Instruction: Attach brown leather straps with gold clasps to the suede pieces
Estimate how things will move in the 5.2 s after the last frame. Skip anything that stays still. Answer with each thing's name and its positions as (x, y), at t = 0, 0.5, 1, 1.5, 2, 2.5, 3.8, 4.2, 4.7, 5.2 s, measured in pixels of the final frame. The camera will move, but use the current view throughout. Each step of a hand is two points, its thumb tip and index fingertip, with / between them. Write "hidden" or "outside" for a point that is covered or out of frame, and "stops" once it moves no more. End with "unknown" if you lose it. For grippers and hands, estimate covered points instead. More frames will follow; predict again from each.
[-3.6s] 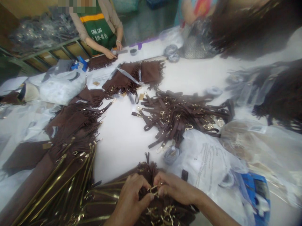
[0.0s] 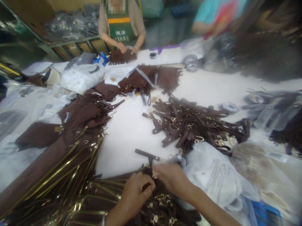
brown leather strap with gold clasp: (172, 168) (175, 180) (171, 181) (173, 185) (174, 194) (174, 196) (183, 211) (183, 211) hidden hidden
brown leather strap with gold clasp: (152, 156) (152, 155) (152, 155) (152, 155) (152, 155) (152, 155) (152, 155) (151, 157) (173, 171) (165, 176)
left hand: (152, 186)/(155, 189) (152, 185)/(153, 188) (156, 190)/(158, 187) (155, 192)/(156, 195) (154, 196)/(155, 186) (154, 197)/(156, 191) (158, 193)/(155, 201) (149, 179)/(151, 177) (146, 173)/(145, 173) (150, 178)/(151, 176)
right hand: (157, 175)/(155, 178) (163, 191)/(153, 181) (159, 188)/(159, 192) (162, 195)/(160, 195) (161, 197)/(159, 193) (162, 197)/(159, 192) (166, 160)/(165, 160) (166, 160)/(164, 161) (169, 171)/(165, 172) (157, 169)/(154, 170)

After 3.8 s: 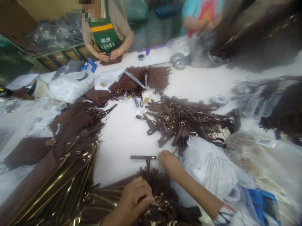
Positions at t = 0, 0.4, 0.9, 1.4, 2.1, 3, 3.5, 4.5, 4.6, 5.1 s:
brown leather strap with gold clasp: (147, 158) (147, 159) (166, 171) (161, 177) (161, 180) (166, 189) (168, 189) (169, 189) (169, 189) hidden
left hand: (154, 195)/(151, 204) (145, 183)/(147, 180) (141, 177)/(141, 176) (145, 181)/(147, 179) (148, 185)/(149, 184) (148, 182)/(150, 186) (150, 184)/(150, 186) (150, 184)/(147, 186) (151, 183)/(149, 183) (149, 191)/(148, 198)
right hand: (162, 160)/(162, 160) (162, 160)/(161, 162) (164, 171)/(160, 172) (153, 171)/(150, 172) (155, 169)/(149, 164) (157, 193)/(157, 191) (158, 192)/(158, 190) (157, 188)/(157, 186) (159, 189)/(156, 184) (168, 151)/(165, 152)

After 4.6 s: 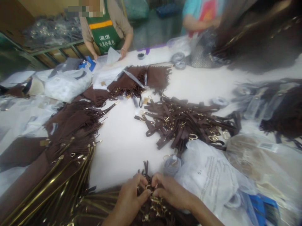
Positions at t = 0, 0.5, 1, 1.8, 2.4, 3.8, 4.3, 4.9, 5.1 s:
roll of gray ribbon: (172, 165) (169, 167) (155, 167) (174, 153) (224, 136) stops
brown leather strap with gold clasp: hidden hidden hidden hidden (163, 143) (154, 164) (166, 184) (162, 179) (165, 179)
left hand: (149, 189)/(147, 188) (147, 198)/(146, 206) (144, 188)/(146, 191) (143, 186)/(144, 193) (142, 189)/(143, 197) (140, 196)/(153, 197) (143, 189)/(149, 184) (147, 185)/(151, 188) (148, 186)/(150, 190)
right hand: (157, 195)/(154, 190) (167, 154)/(164, 155) (156, 157)/(155, 159) (171, 142)/(172, 145) (175, 136)/(168, 133) (145, 159)/(144, 159) (158, 191)/(155, 196) (156, 177)/(149, 174) (155, 179)/(153, 184)

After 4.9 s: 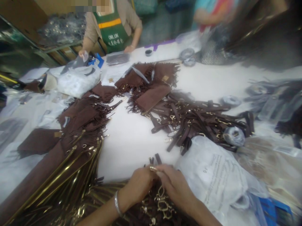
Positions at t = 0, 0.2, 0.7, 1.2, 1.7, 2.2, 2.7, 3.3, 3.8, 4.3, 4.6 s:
brown leather strap with gold clasp: (168, 175) (171, 175) (174, 183) (173, 178) (173, 178) (173, 177) (172, 175) (166, 169) hidden hidden hidden
brown leather strap with gold clasp: hidden hidden hidden hidden hidden hidden hidden (177, 142) (166, 161) (165, 167) (168, 170)
left hand: (153, 179)/(157, 183) (153, 181)/(155, 185) (151, 179)/(153, 183) (150, 180)/(154, 183) (153, 186)/(156, 184) (154, 188)/(155, 184) (153, 186)/(153, 183) (155, 185)/(152, 188) (149, 195)/(154, 199) (148, 181)/(152, 175) (148, 179)/(151, 179)
right hand: (162, 172)/(156, 169) (161, 174)/(159, 179) (162, 187)/(155, 187) (161, 179)/(161, 182) (161, 183)/(161, 187) (162, 185)/(160, 189) (160, 183)/(160, 186) (172, 148)/(168, 148) (154, 157)/(154, 159) (154, 168)/(153, 172) (158, 176)/(156, 181)

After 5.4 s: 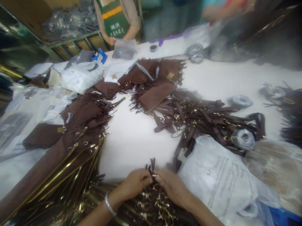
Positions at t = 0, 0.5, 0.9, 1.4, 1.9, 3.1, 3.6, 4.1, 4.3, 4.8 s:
brown leather strap with gold clasp: (171, 171) (172, 173) (171, 173) (172, 175) (171, 175) (170, 176) (169, 178) (173, 182) stops
left hand: (152, 178)/(151, 184) (156, 178)/(152, 184) (155, 179)/(153, 185) (153, 185)/(155, 183) (154, 185)/(154, 182) (156, 185)/(153, 182) (150, 182)/(151, 188) (152, 194)/(156, 199) (151, 188)/(151, 194) (153, 192)/(155, 187)
right hand: (158, 177)/(154, 177) (157, 181)/(153, 177) (159, 178)/(159, 181) (161, 182)/(161, 186) (159, 184)/(160, 188) (160, 184)/(159, 188) (164, 197)/(162, 196) (156, 189)/(153, 192) (165, 204)/(161, 208) (169, 205)/(166, 210)

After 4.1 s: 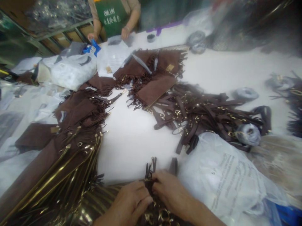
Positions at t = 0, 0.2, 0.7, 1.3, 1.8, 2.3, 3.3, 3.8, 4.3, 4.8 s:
brown leather strap with gold clasp: hidden hidden hidden hidden (170, 136) (166, 143) (172, 173) (176, 179) stops
left hand: (153, 198)/(157, 203) (152, 190)/(152, 196) (154, 194)/(157, 188) (149, 195)/(156, 192) (151, 192)/(156, 190) (153, 190)/(158, 189) (156, 188)/(157, 188) (156, 188)/(161, 188) (158, 193)/(160, 188) (160, 193)/(160, 189)
right hand: (157, 191)/(154, 194) (167, 206)/(164, 210) (172, 206)/(168, 211) (178, 169)/(170, 166) (167, 147)/(163, 145) (166, 134)/(164, 134) (163, 185)/(161, 190) (168, 191)/(167, 196) stops

